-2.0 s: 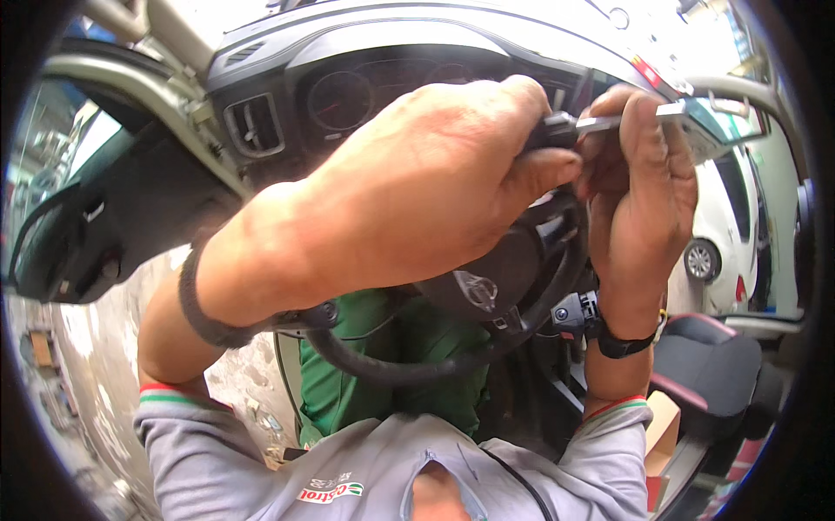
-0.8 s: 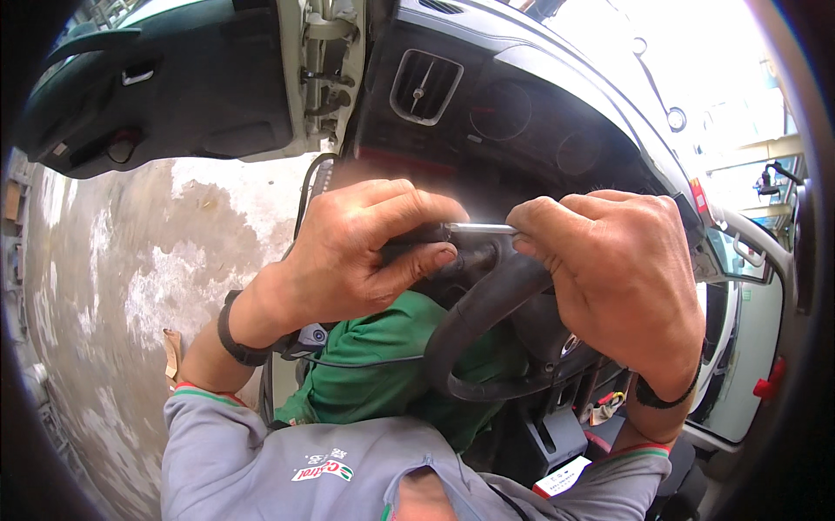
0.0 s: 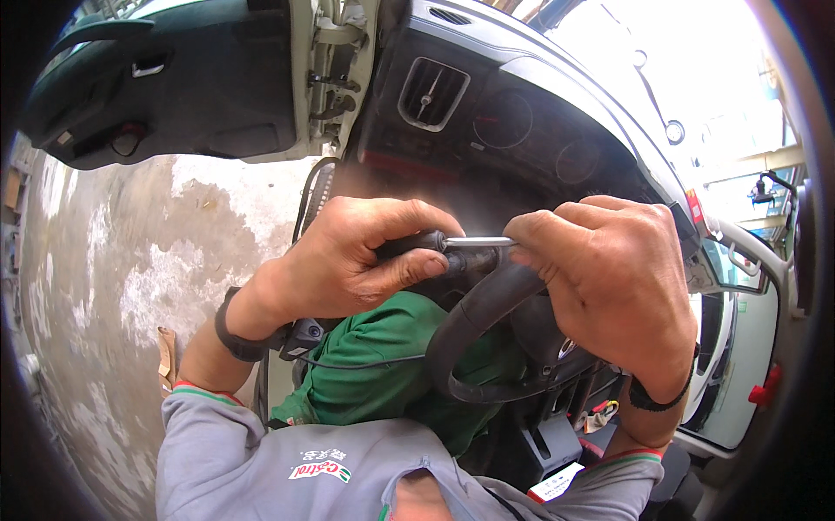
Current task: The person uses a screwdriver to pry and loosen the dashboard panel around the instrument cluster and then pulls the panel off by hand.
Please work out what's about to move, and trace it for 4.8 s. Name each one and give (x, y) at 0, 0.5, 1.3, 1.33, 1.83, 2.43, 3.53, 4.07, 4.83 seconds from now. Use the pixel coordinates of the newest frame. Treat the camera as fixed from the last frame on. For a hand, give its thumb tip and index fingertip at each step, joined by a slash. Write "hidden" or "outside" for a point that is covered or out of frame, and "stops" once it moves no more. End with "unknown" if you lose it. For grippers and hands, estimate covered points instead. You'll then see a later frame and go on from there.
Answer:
black-handled screwdriver: (445, 242) (444, 248) (467, 252) (464, 249) (473, 254) (404, 184) (422, 182) (417, 183) (413, 181)
left hand: (445, 268)/(454, 234) (442, 276)/(458, 247) (458, 273)/(469, 237) (455, 271)/(464, 236) (466, 270)/(476, 230) (403, 188)/(398, 194) (417, 178)/(423, 201) (414, 179)/(419, 202) (407, 179)/(410, 191)
right hand: (534, 251)/(538, 240) (533, 262)/(538, 249) (503, 270)/(513, 252) (515, 265)/(527, 247) (513, 247)/(531, 252) (605, 125)/(608, 81) (687, 128)/(688, 86) (610, 126)/(614, 108) (604, 136)/(608, 105)

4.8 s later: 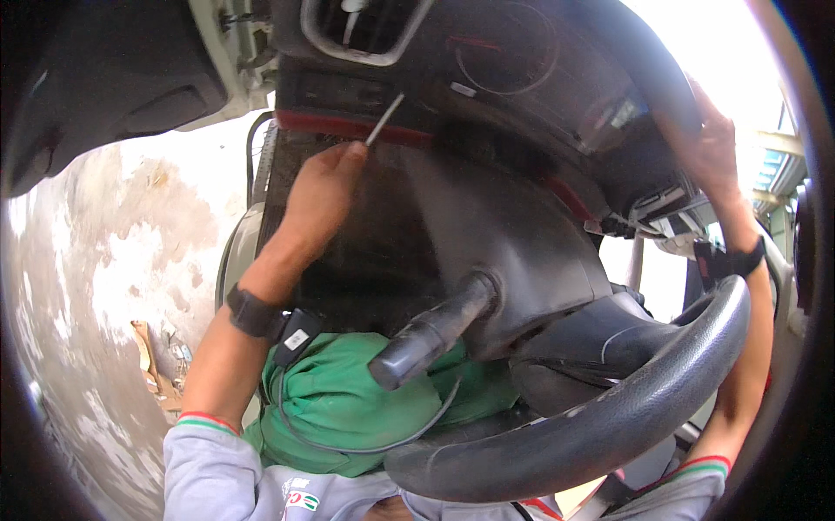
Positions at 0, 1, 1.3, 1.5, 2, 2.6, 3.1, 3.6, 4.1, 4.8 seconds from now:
black-handled screwdriver: (368, 143) (394, 130) (397, 127) (396, 130) (388, 120) (389, 115) (394, 122) (403, 113) (399, 122) (364, 155)
left hand: (356, 143)/(364, 157) (387, 137)/(378, 161) (385, 132)/(380, 148) (384, 136)/(382, 149) (382, 130)/(376, 133) (376, 116)/(375, 117) (381, 122)/(379, 137) (404, 126)/(390, 143) (390, 104)/(374, 149) (381, 154)/(358, 175)
right hand: (661, 99)/(669, 58) (696, 100)/(697, 88) (695, 97)/(698, 80) (694, 94)/(694, 75) (688, 88)/(686, 69) (691, 93)/(688, 73) (692, 91)/(686, 71) (696, 91)/(688, 71) (690, 96)/(685, 71) (660, 93)/(665, 50)

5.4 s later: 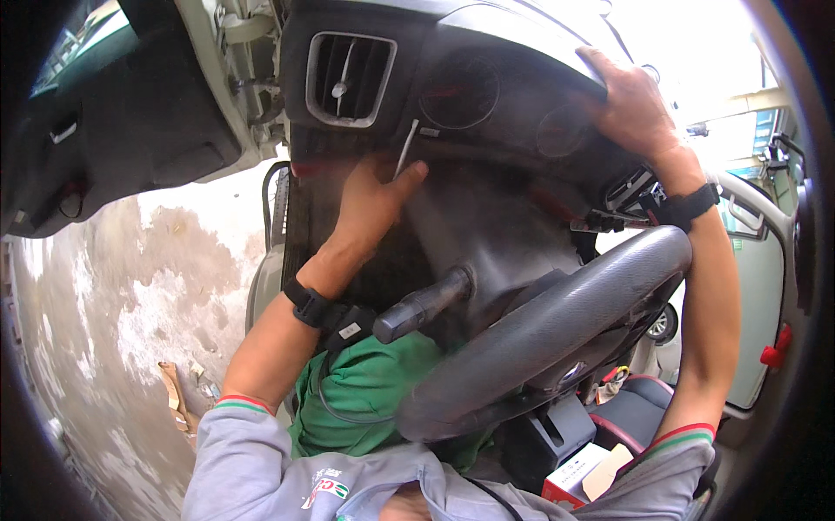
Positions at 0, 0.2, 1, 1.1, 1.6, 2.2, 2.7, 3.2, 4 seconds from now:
black-handled screwdriver: (397, 173) (404, 149) (402, 141) (404, 146) (405, 149) (356, 135) (372, 99) (369, 96) (365, 91)
left hand: (419, 166)/(403, 159) (427, 142)/(419, 145) (412, 134)/(408, 142) (417, 135)/(410, 141) (419, 136)/(403, 136) (370, 141)/(355, 117) (368, 120)/(369, 85) (397, 113)/(399, 106) (349, 117)/(368, 80)
right hand: (579, 86)/(581, 47) (578, 86)/(580, 52) (571, 92)/(574, 69) (576, 93)/(580, 76) (586, 93)/(588, 82) (591, 93)/(589, 58) stops

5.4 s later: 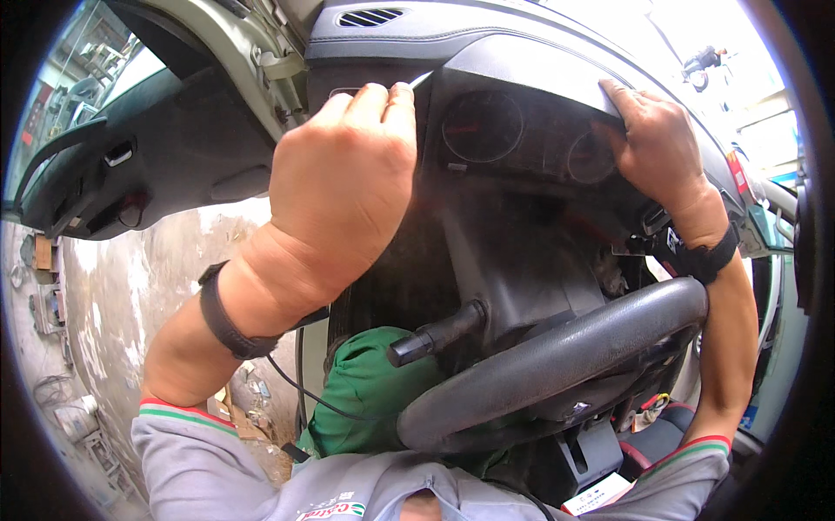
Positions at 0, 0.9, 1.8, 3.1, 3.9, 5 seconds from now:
black-handled screwdriver: (411, 86) (389, 81) (377, 72) (745, 230) (604, 248) (587, 208)
left hand: (380, 130)/(404, 89) (355, 103)/(382, 79) (340, 84)/(378, 69) (615, 133)/(646, 55) (554, 86)/(584, 55) (534, 61)/(561, 34)
right hand: (608, 118)/(605, 78) (612, 117)/(606, 80) (612, 115)/(602, 75) (764, 209)/(746, 191) (604, 255)/(600, 246) (589, 218)/(585, 225)

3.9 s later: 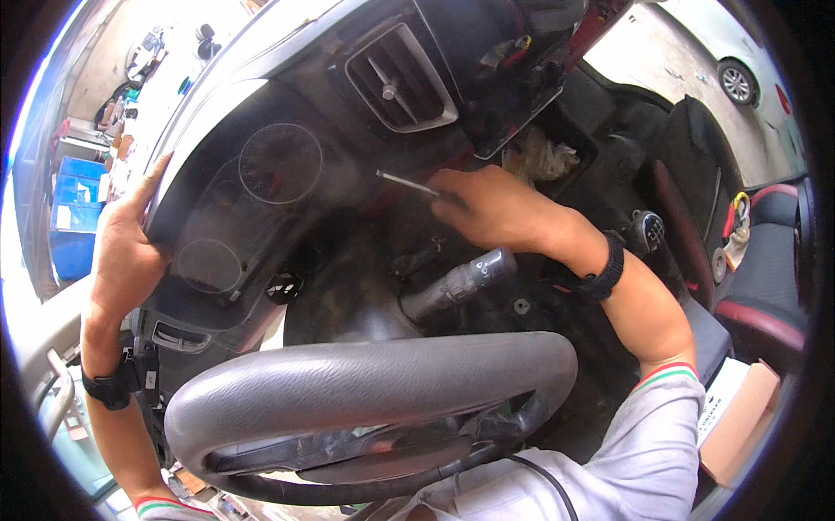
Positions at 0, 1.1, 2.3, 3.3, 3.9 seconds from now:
black-handled screwdriver: (437, 194) (400, 164) (400, 195) (394, 190) (397, 182)
left hand: (174, 224)/(172, 152) (149, 244)/(155, 168) (145, 243)/(144, 183) (136, 235)/(135, 189) (138, 222)/(136, 181)
right hand: (437, 206)/(437, 193) (409, 173)/(425, 174) (408, 209)/(416, 205) (400, 200)/(415, 206) (402, 198)/(416, 203)

